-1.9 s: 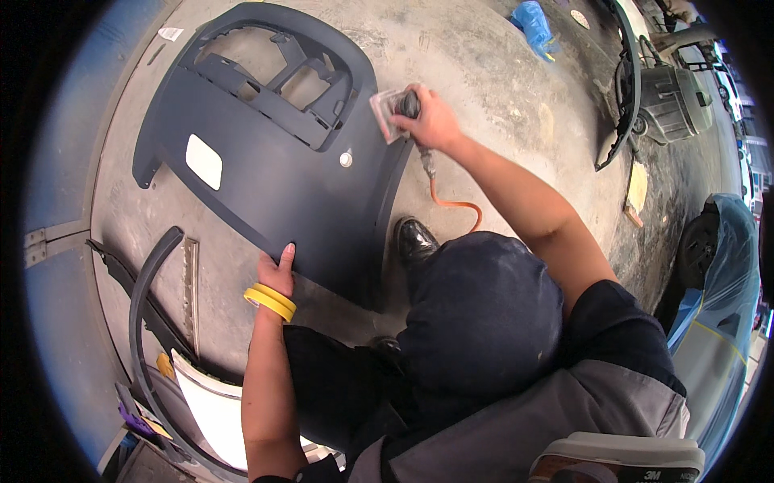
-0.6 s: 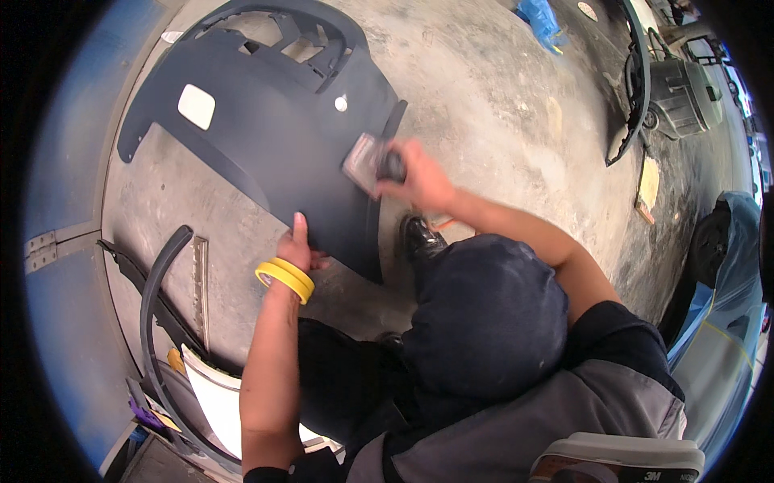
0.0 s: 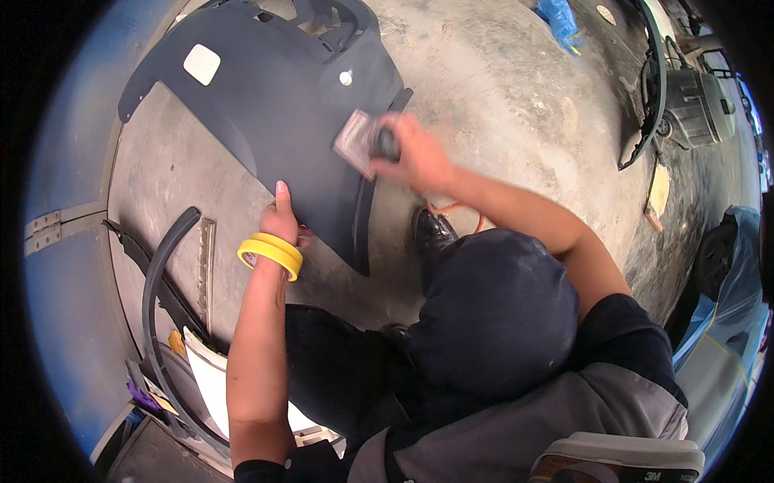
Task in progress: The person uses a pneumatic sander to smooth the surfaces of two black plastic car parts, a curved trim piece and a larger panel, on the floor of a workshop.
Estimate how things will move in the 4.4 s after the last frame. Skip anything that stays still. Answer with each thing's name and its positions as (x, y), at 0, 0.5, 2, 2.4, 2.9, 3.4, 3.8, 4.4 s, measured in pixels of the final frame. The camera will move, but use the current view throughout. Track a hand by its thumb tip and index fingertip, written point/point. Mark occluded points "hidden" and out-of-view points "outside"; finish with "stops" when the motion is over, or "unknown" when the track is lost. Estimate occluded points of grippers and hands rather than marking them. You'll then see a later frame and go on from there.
large dark grey plastic bumper panel: (278, 87) (278, 79) (265, 111) (253, 151) (255, 150) (260, 145) (254, 146) (255, 133)
pneumatic sander with orange hose: (368, 144) (368, 151) (401, 98) (369, 107) (323, 185) (312, 224) (238, 113) (281, 128)
left hand: (280, 179)/(300, 206) (278, 162)/(301, 197) (276, 210)/(297, 234) (292, 248)/(292, 263) (314, 264)/(300, 255) (323, 267)/(309, 259) (323, 265)/(307, 257) (337, 249)/(325, 245)
right hand: (375, 167)/(380, 121) (373, 172)/(379, 134) (395, 103)/(409, 81) (371, 120)/(379, 84) (351, 210)/(324, 179) (339, 233)/(303, 222) (249, 124)/(234, 90) (293, 144)/(275, 103)

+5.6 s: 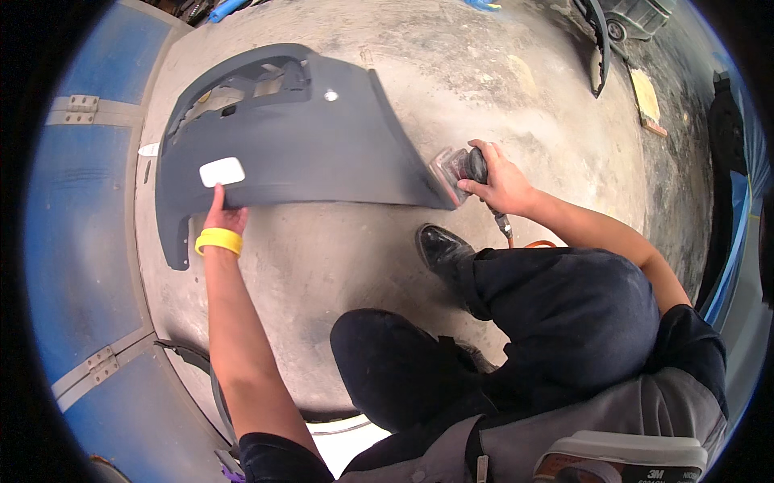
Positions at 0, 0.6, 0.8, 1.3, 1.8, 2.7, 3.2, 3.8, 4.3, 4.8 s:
large dark grey plastic bumper panel: (281, 135) (373, 170) (361, 168) (399, 161) (413, 167) (422, 149) (417, 162) (423, 150) (436, 138) (425, 137)
pneumatic sander with orange hose: (461, 171) (479, 128) (401, 149) (436, 117) (440, 114) (503, 89) (432, 131) (459, 144) (518, 139) (470, 183)
left hand: (219, 182)/(231, 186) (259, 266)/(239, 274) (284, 262)/(294, 261) (373, 242)/(369, 244) (402, 246)/(399, 245) (401, 246)/(398, 247) (389, 239)/(389, 251) (382, 237)/(388, 248) (371, 234)/(392, 245) (371, 232)/(389, 244)
right hand: (463, 185)/(474, 144) (477, 130)/(498, 103) (410, 171)/(414, 130) (440, 115)/(447, 85) (428, 116)/(438, 81) (496, 86)/(512, 66) (446, 151)/(443, 117) (467, 164)/(465, 131) (522, 148)/(529, 114) (479, 206)/(470, 166)

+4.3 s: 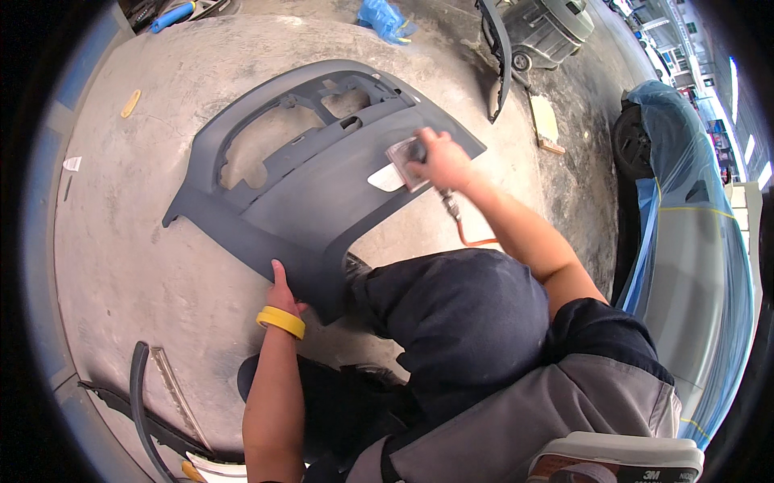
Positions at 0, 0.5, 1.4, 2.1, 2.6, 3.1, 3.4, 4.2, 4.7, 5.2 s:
large dark grey plastic bumper panel: (333, 163) (323, 162) (326, 163) (316, 170) (308, 218) (314, 171) (316, 170) (306, 214) (323, 163) (308, 156)
pneumatic sander with orange hose: (410, 159) (362, 201) (359, 193) (342, 219) (246, 211) (411, 161) (343, 201) (243, 197) (430, 145) (411, 171)
left hand: (271, 258)/(292, 270) (271, 255)/(289, 269) (273, 259)/(291, 268) (274, 260)/(296, 267) (272, 259)/(299, 268) (271, 259)/(292, 266) (267, 260)/(295, 264) (278, 261)/(299, 266) (270, 255)/(293, 263) (193, 250)/(216, 263)
right hand: (413, 167)/(421, 136) (372, 222)/(363, 185) (370, 214)/(364, 175) (366, 236)/(340, 213) (261, 209)/(240, 197) (411, 167)/(411, 133) (363, 219)/(348, 190) (263, 201)/(244, 180) (426, 147)/(436, 120) (414, 182)/(418, 148)

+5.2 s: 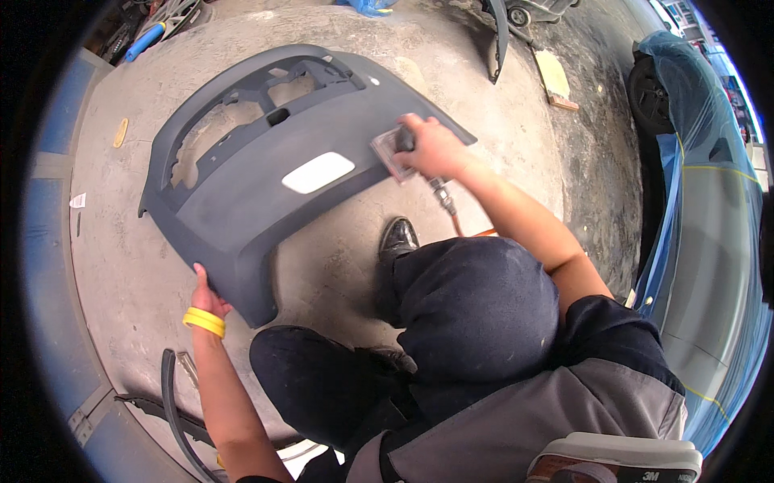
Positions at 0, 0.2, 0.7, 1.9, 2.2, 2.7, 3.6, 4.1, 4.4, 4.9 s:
large dark grey plastic bumper panel: (296, 147) (278, 175) (276, 172) (276, 171) (274, 172) (279, 171) (273, 178) stops
pneumatic sander with orange hose: (397, 150) (406, 150) (392, 134) (350, 160) (302, 184) (408, 158) (415, 129) (387, 104) (410, 110) (423, 163)
left hand: (197, 261)/(224, 267) (191, 277)/(209, 283) (202, 262)/(205, 282) (202, 259)/(211, 280) (205, 260)/(205, 287) (219, 264)/(204, 280) (213, 268)/(209, 277) (216, 268)/(206, 281) (216, 267)/(203, 281) (210, 268)/(205, 283)
right hand: (400, 161)/(403, 123) (402, 155)/(413, 125) (391, 139)/(397, 113) (362, 166)/(361, 134) (326, 196)/(307, 167) (405, 167)/(417, 137) (415, 136)/(421, 110) (386, 113)/(388, 87) (408, 114)/(410, 89) (425, 177)/(432, 144)

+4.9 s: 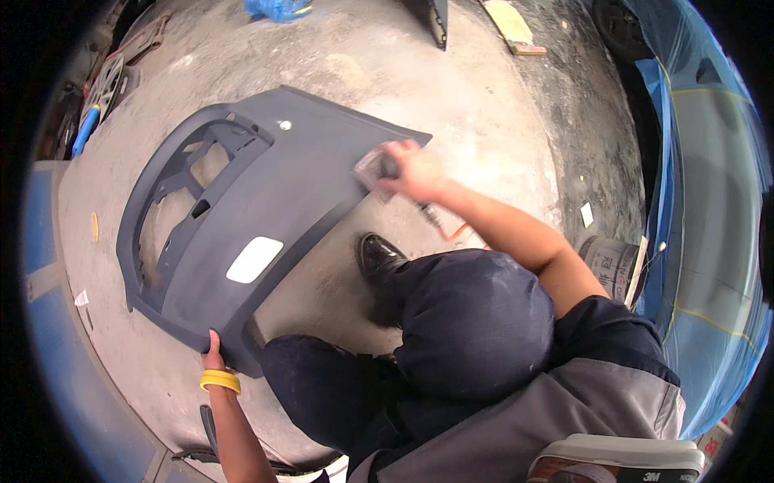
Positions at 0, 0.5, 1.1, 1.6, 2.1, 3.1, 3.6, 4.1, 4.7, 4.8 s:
large dark grey plastic bumper panel: (242, 220) (245, 220) (242, 223) (257, 159) (240, 151) (243, 159) (248, 159) (253, 153) (235, 212) (230, 221)
pneumatic sander with orange hose: (377, 171) (440, 147) (316, 204) (357, 160) (343, 125) (300, 180) (287, 240) (404, 86) (305, 200) (304, 182)
left hand: (211, 329)/(214, 339) (210, 331)/(211, 335) (213, 328)/(213, 337) (245, 290)/(239, 298) (285, 301)/(284, 297) (296, 305)/(297, 304) (303, 303)/(303, 300) (310, 307)/(310, 305) (330, 282)/(326, 291) (326, 279)/(321, 283)
right hand: (384, 187)/(383, 147) (430, 150)/(438, 125) (334, 218)/(312, 177) (360, 182)/(363, 139) (336, 146)/(345, 103) (320, 204)/(303, 162) (312, 254)/(281, 222) (393, 85)/(415, 59) (321, 197)/(289, 173) (317, 182)/(288, 155)

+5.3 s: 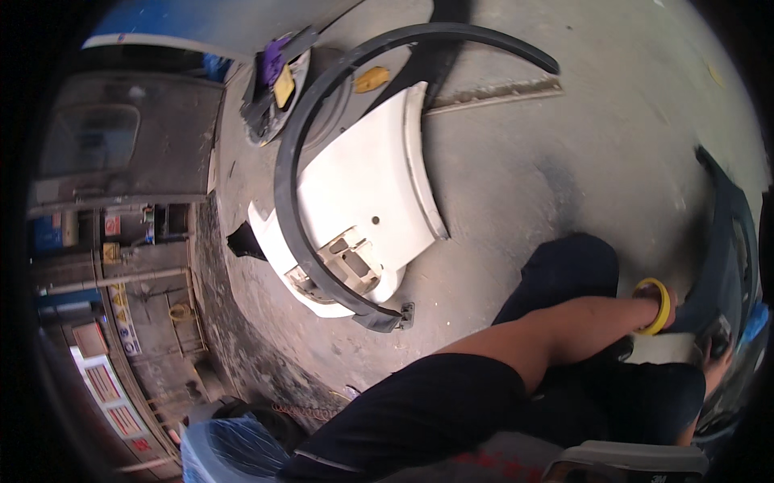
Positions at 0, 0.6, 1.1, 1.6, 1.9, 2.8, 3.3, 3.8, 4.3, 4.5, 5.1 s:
large dark grey plastic bumper panel: (723, 260) (727, 252) (729, 287) (726, 308) (726, 306) (729, 307) (731, 316) (739, 330) (744, 335) (746, 330) (744, 324)
pneumatic sander with orange hose: (717, 342) (722, 338) (717, 324) (701, 326) (689, 320) (695, 325) (707, 346) (707, 359) (721, 392) (728, 365) (713, 415)
left hand: (665, 317)/(665, 309) (675, 302)/(668, 299) (663, 261)/(658, 288) (664, 261)/(656, 290) (668, 265)/(657, 291) (673, 260)/(666, 298) (678, 279)/(670, 292) (687, 298)/(685, 298) (704, 302)/(701, 302) (709, 294)/(704, 291) (696, 304)/(693, 306)
right hand: (715, 340)/(734, 334) (722, 339)/(740, 331) (707, 330)/(730, 326) (687, 337)/(712, 323) (678, 333)/(703, 315) (676, 340)/(703, 320) (698, 348)/(719, 346) (692, 358)/(709, 368) (714, 386)/(724, 402) (714, 364)/(731, 373) (712, 410)/(715, 425)

